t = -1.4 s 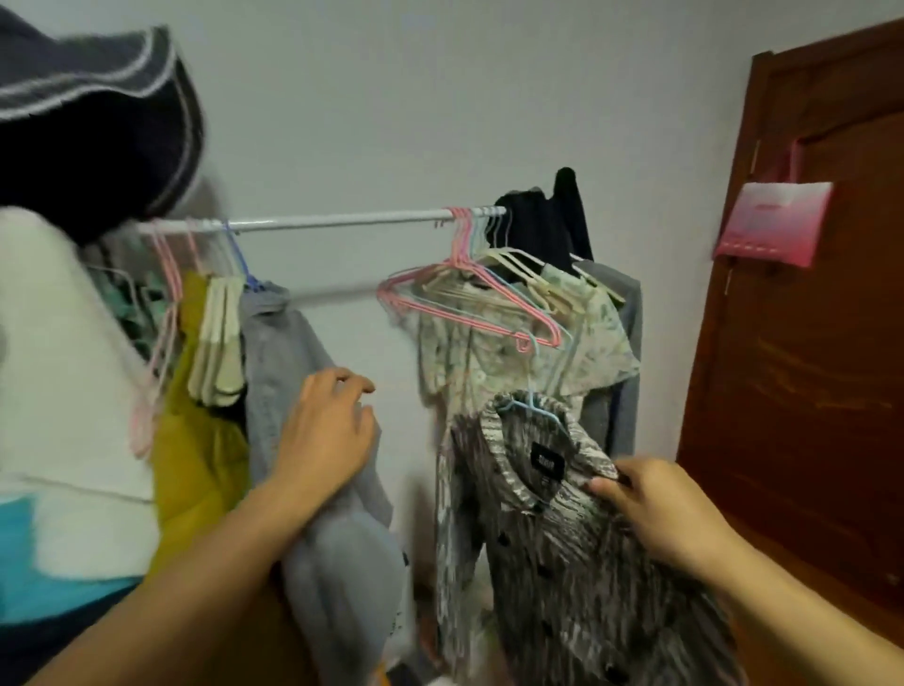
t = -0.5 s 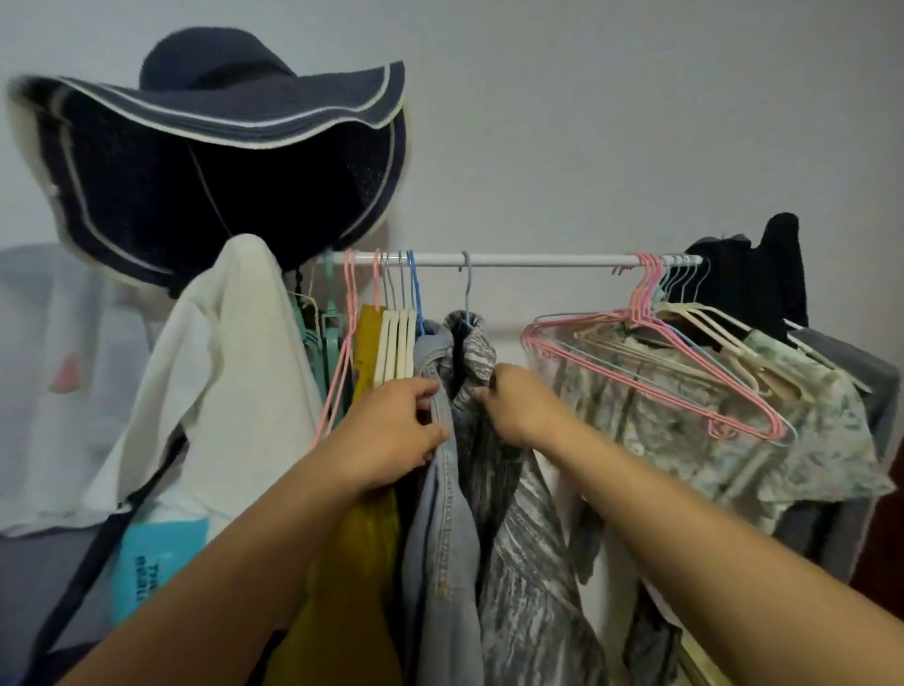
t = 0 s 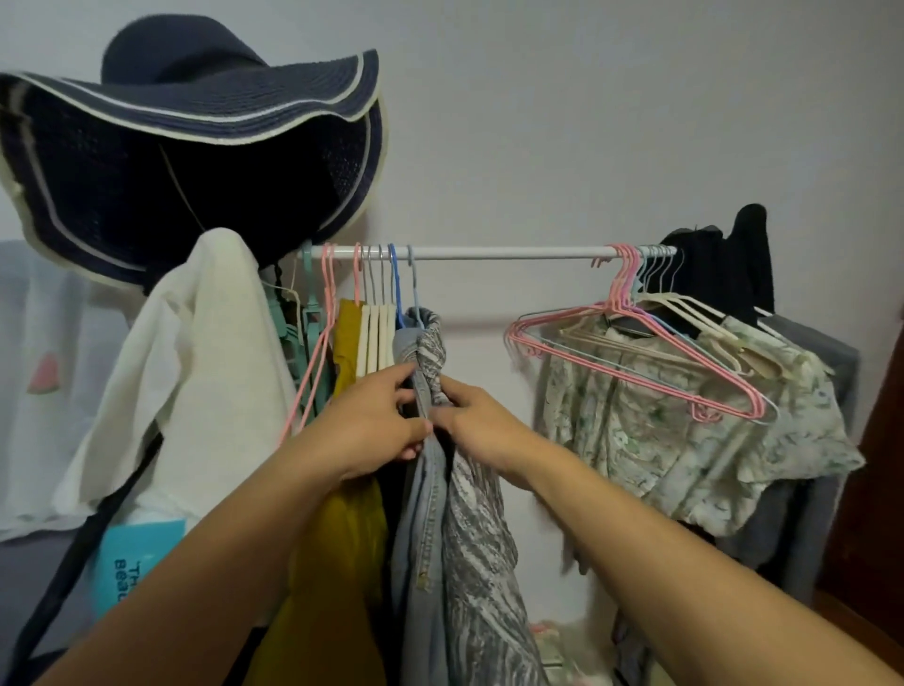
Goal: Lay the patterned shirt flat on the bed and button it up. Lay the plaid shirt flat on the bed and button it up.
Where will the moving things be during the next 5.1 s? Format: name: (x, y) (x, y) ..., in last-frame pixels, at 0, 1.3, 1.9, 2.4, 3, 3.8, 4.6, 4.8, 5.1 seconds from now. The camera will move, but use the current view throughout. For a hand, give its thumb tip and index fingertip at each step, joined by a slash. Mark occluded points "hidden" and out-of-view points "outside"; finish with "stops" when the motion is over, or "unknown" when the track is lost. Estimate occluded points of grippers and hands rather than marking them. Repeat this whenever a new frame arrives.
pink wire hanger: hidden (611, 343) outside hidden hidden hidden hidden hidden hidden
left hand: (431, 425)/(424, 358) (498, 380)/(499, 361) outside unknown
right hand: (421, 410)/(409, 387) (697, 352)/(705, 356) outside unknown

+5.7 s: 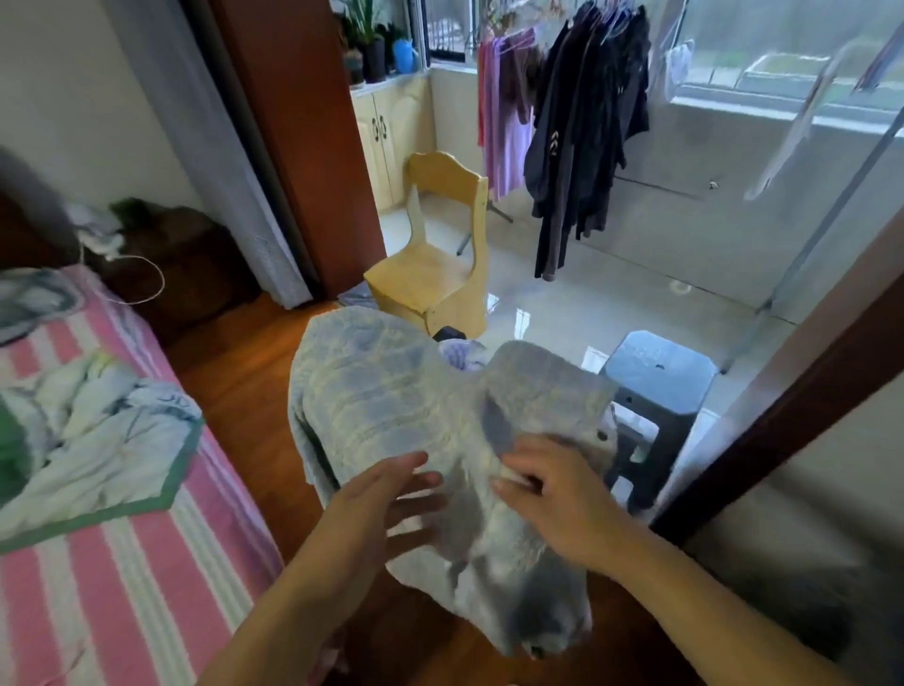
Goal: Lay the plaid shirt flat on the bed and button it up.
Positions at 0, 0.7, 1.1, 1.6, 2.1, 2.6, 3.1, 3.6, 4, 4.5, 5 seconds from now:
light blue plaid shirt: (452, 460) (412, 456) (370, 436) (287, 520) outside hidden hidden hidden hidden outside outside
left hand: (414, 462)/(435, 460) (410, 510)/(411, 496) (446, 486)/(385, 451) (172, 516)/(171, 476) unknown
right hand: (493, 481)/(520, 501) (475, 437)/(458, 405) (402, 433)/(383, 409) (383, 374)/(366, 363) outside unknown

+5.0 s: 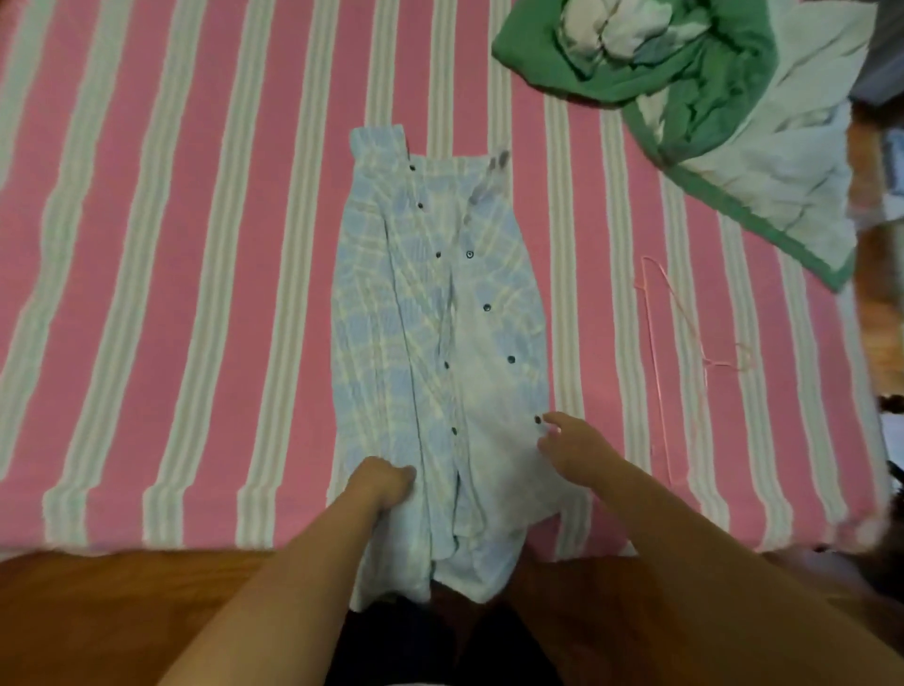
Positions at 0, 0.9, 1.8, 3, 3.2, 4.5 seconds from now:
light blue plaid shirt: (441, 361) (431, 357) (352, 381) (398, 377) (390, 371) (411, 356)
left hand: (410, 465)/(387, 477) (378, 475)/(371, 485) (272, 518)/(276, 507) (507, 602)/(520, 597) (460, 530)/(468, 540) (270, 312)/(279, 279)
right hand: (541, 440)/(544, 414) (520, 472)/(538, 466) (343, 587)/(334, 567) (662, 412)/(676, 397) (523, 441)/(528, 439) (377, 295)/(385, 265)

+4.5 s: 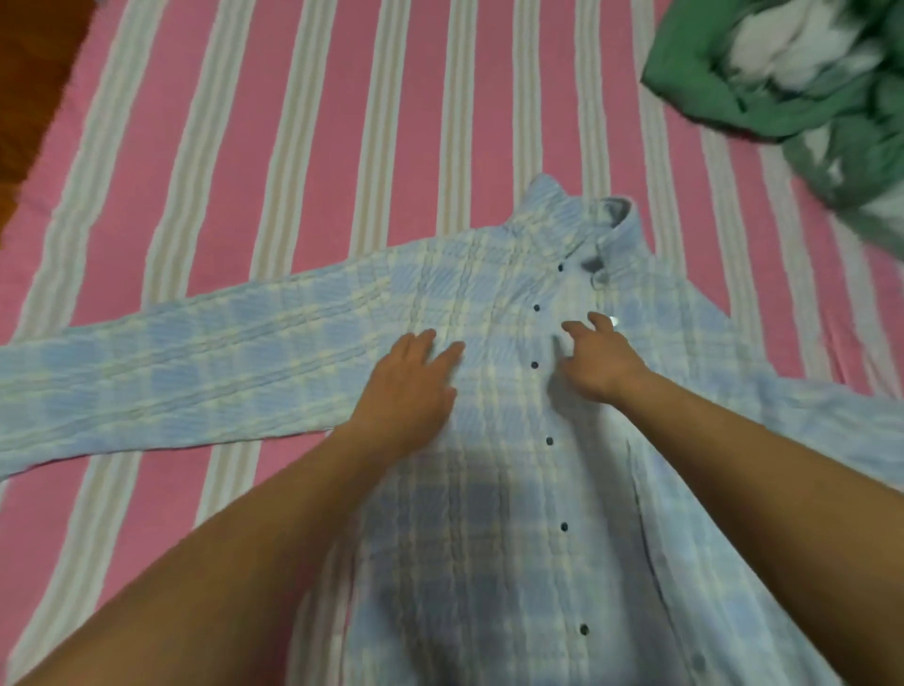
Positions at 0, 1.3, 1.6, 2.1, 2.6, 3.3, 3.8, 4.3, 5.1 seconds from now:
pink wire hanger: hidden outside outside (641, 371) (731, 356) (624, 278) (565, 165) stops
light blue plaid shirt: (565, 453) (565, 453) (565, 453) (565, 453) (565, 424) (554, 390) (567, 393) (588, 368) (553, 370)
left hand: (450, 384)/(452, 340) (724, 466)/(700, 468) (740, 455)/(739, 434) (519, 350)/(515, 337) (560, 311)/(519, 289) (526, 265)/(518, 250) (479, 300)/(502, 270) (482, 289)/(495, 273) (521, 285)/(509, 277)
right hand: (568, 361)/(568, 322) outside outside (698, 402)/(700, 391) (746, 383)/(764, 326) (544, 285)/(556, 224) (630, 272)/(614, 257) (751, 207)/(729, 205) (653, 266)/(661, 242)

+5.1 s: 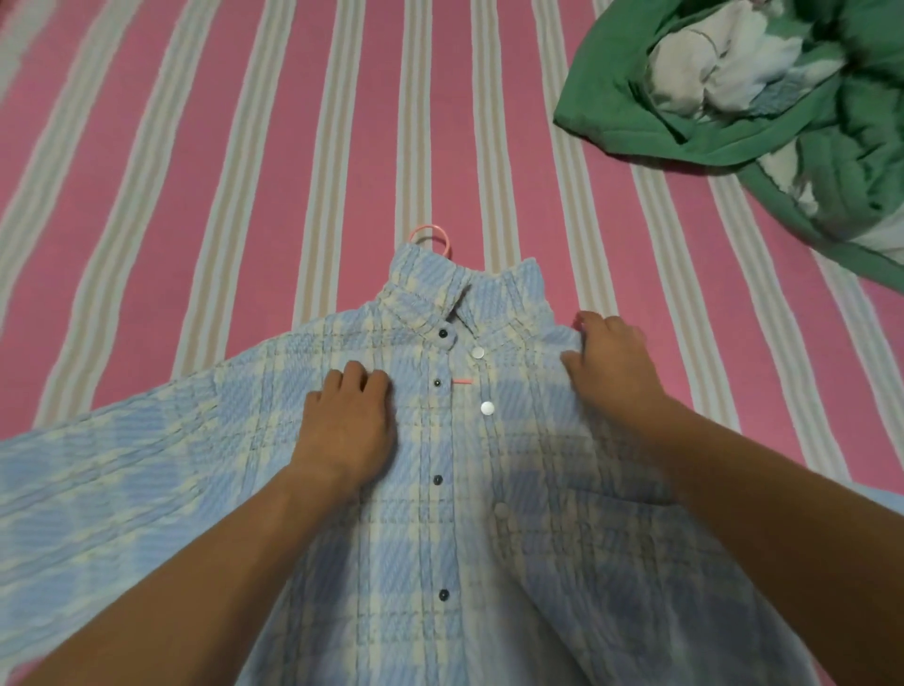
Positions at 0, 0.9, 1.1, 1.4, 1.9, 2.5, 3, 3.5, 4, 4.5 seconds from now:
light blue plaid shirt: (466, 488) (491, 609) (490, 641) outside outside outside outside outside outside outside
left hand: (391, 396)/(384, 381) outside outside outside outside outside outside outside outside outside
right hand: (571, 349)/(582, 315) outside outside outside outside outside outside outside outside outside

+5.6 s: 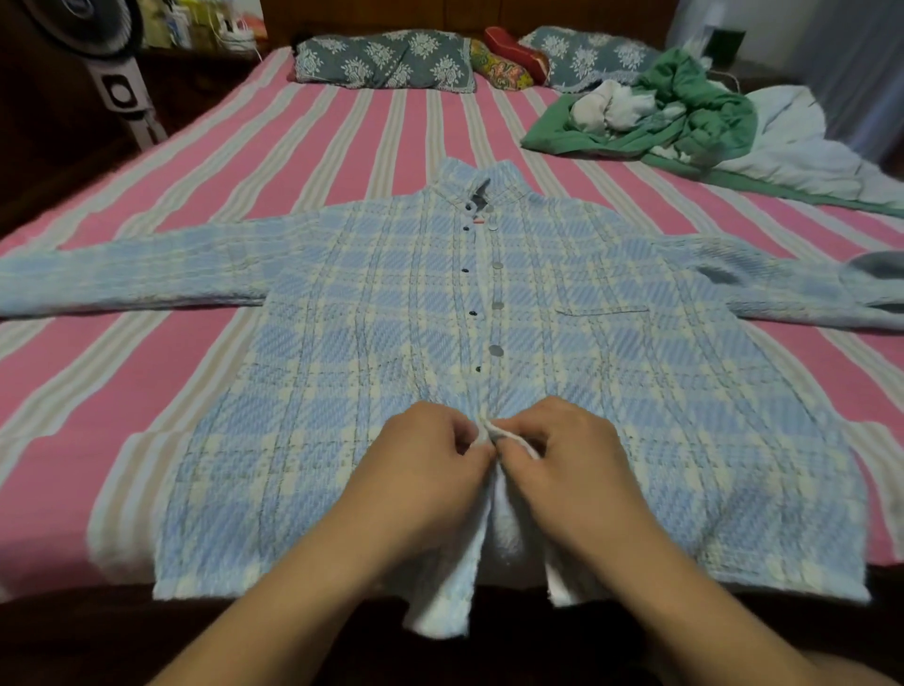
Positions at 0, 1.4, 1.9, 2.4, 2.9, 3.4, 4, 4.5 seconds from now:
light blue plaid shirt: (487, 361) (489, 346) (483, 346) (485, 345) (482, 347) (486, 341) (485, 336) (486, 324)
left hand: (493, 438)/(484, 470) (489, 345)/(472, 360) (480, 354)/(491, 368) (471, 362)/(477, 371) (470, 374)/(474, 391) (448, 280)/(450, 290) (475, 329)/(457, 327) (468, 292)/(449, 275)
right hand: (500, 435)/(483, 424) (516, 342)/(518, 357) (493, 347)/(482, 350) (494, 352)/(486, 362) (498, 371)/(504, 388) (515, 263)/(516, 281) (487, 324)/(502, 317) (518, 300)/(534, 283)

